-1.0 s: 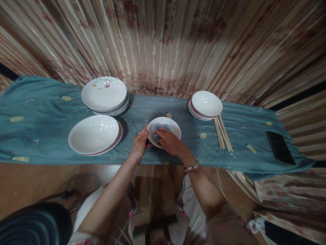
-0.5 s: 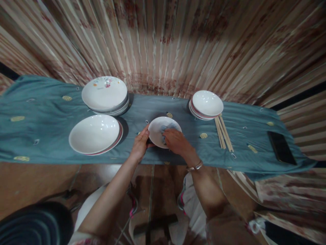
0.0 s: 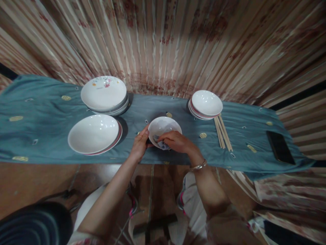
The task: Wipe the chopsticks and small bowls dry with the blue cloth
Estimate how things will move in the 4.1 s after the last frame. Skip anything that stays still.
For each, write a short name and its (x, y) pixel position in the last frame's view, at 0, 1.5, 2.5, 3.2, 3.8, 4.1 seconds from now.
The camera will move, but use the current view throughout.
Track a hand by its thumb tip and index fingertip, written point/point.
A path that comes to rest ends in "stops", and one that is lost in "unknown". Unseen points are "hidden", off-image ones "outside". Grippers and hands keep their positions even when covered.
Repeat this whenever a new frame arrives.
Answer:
blue cloth: (161, 142) (168, 124) (162, 139) (154, 132) (168, 124) (173, 126)
right hand: (164, 139)/(156, 144) (165, 133)/(161, 127) (162, 140)/(157, 142) (157, 135)/(150, 125) (166, 131)/(161, 122) (171, 132)/(166, 127)

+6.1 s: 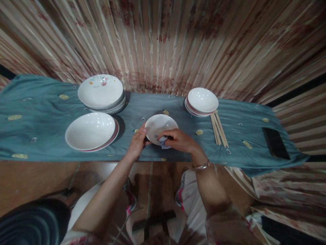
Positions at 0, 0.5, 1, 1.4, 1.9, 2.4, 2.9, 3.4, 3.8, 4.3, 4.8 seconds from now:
small white bowl with red flowers: (161, 129) (160, 129) (160, 128) (162, 124) (160, 129) (157, 131) (158, 130) (157, 129) (160, 128) (154, 131) (150, 134)
blue cloth: (164, 140) (181, 127) (184, 123) (183, 118) (158, 121) (161, 115) (165, 114) (170, 116) (172, 114) (162, 117) (155, 121)
left hand: (149, 128)/(150, 124) (157, 140)/(156, 130) (165, 144)/(168, 142) (162, 129)/(162, 130) (158, 129)/(156, 128) (154, 130)/(152, 131) (151, 131)/(149, 132) (148, 130)/(146, 132) (151, 133)/(150, 131) (145, 127)/(148, 125) (144, 127)/(143, 131)
right hand: (164, 142)/(157, 142) (183, 123)/(180, 119) (189, 117)/(186, 117) (190, 117)/(187, 112) (155, 137)/(148, 123) (161, 126)/(157, 112) (167, 119)/(162, 110) (169, 119)/(164, 113) (172, 117)/(168, 111) (164, 122)/(161, 111) (155, 129)/(152, 115)

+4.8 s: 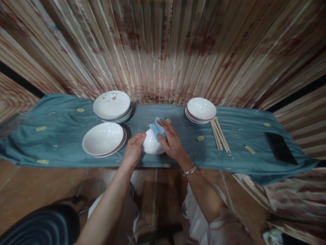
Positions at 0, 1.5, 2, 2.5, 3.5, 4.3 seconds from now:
small white bowl with red flowers: (154, 140) (151, 135) (148, 132) (144, 132) (154, 133) (158, 134)
blue cloth: (158, 129) hidden (162, 136) (153, 139) (157, 129) (167, 126)
left hand: (149, 133)/(147, 137) (138, 133)/(141, 127) (134, 129)/(137, 123) (133, 130)/(137, 123) (150, 131)/(147, 135) (154, 132)/(153, 136)

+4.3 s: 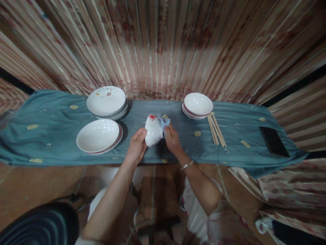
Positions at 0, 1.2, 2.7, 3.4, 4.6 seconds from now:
small white bowl with red flowers: (154, 130) (147, 130) (151, 128) (156, 130) (149, 128)
blue cloth: (164, 122) (160, 134) (151, 137) (153, 126) (165, 123)
left hand: (150, 128)/(149, 133) (139, 125)/(139, 125) (145, 125)/(142, 130) (151, 129)/(151, 130) (136, 127)/(138, 121)
right hand: (165, 126)/(159, 124) (154, 141)/(155, 132) (144, 152)/(144, 137) (153, 137)/(149, 124) (165, 124)/(161, 119)

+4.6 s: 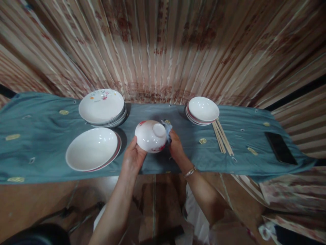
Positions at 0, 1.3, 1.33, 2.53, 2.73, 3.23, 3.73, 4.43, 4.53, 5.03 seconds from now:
small white bowl with red flowers: (151, 136) (151, 134) (152, 134) (158, 136) (154, 137) stops
blue cloth: (168, 130) (147, 139) (148, 139) (169, 127) (166, 129) (166, 134) (164, 135) (169, 132) (169, 133) (165, 137)
left hand: (136, 136)/(138, 128) (140, 135)/(143, 130) (141, 134)/(143, 131) (147, 134)/(147, 135) (143, 134)/(144, 134) (141, 136)/(143, 129) (143, 134)/(145, 132) stops
right hand: (168, 131)/(163, 125) (149, 151)/(143, 142) (149, 151)/(143, 141) (172, 131)/(168, 123) (170, 135)/(165, 125) (169, 141)/(162, 137) (168, 143)/(159, 135) (172, 141)/(165, 133) (172, 142)/(164, 134) (169, 145)/(161, 140)

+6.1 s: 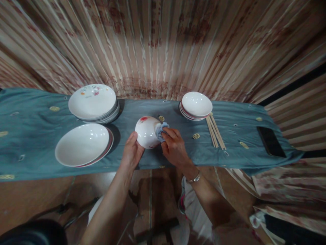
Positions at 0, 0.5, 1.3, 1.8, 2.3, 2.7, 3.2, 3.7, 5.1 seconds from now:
small white bowl with red flowers: (148, 132) (151, 131) (152, 132) (149, 132) (149, 132) (158, 131) (157, 133) (162, 135) (164, 135)
blue cloth: (162, 131) (151, 133) (162, 123) (165, 131) (163, 136) (163, 143) (170, 150) (177, 149) (168, 137)
left hand: (138, 129)/(139, 129) (141, 130)/(143, 130) (143, 131)/(145, 132) (138, 129)/(140, 129) (139, 129)/(140, 130) (155, 137)/(155, 137) (164, 146)/(167, 144) (167, 150)/(173, 148) (164, 150)/(149, 130)
right hand: (164, 141)/(157, 135) (155, 145)/(148, 134) (163, 129)/(159, 119) (165, 133)/(161, 128) (155, 143)/(157, 133) (157, 144)/(155, 148) (170, 139)/(169, 146) (171, 142)/(175, 146) (172, 143)/(170, 146)

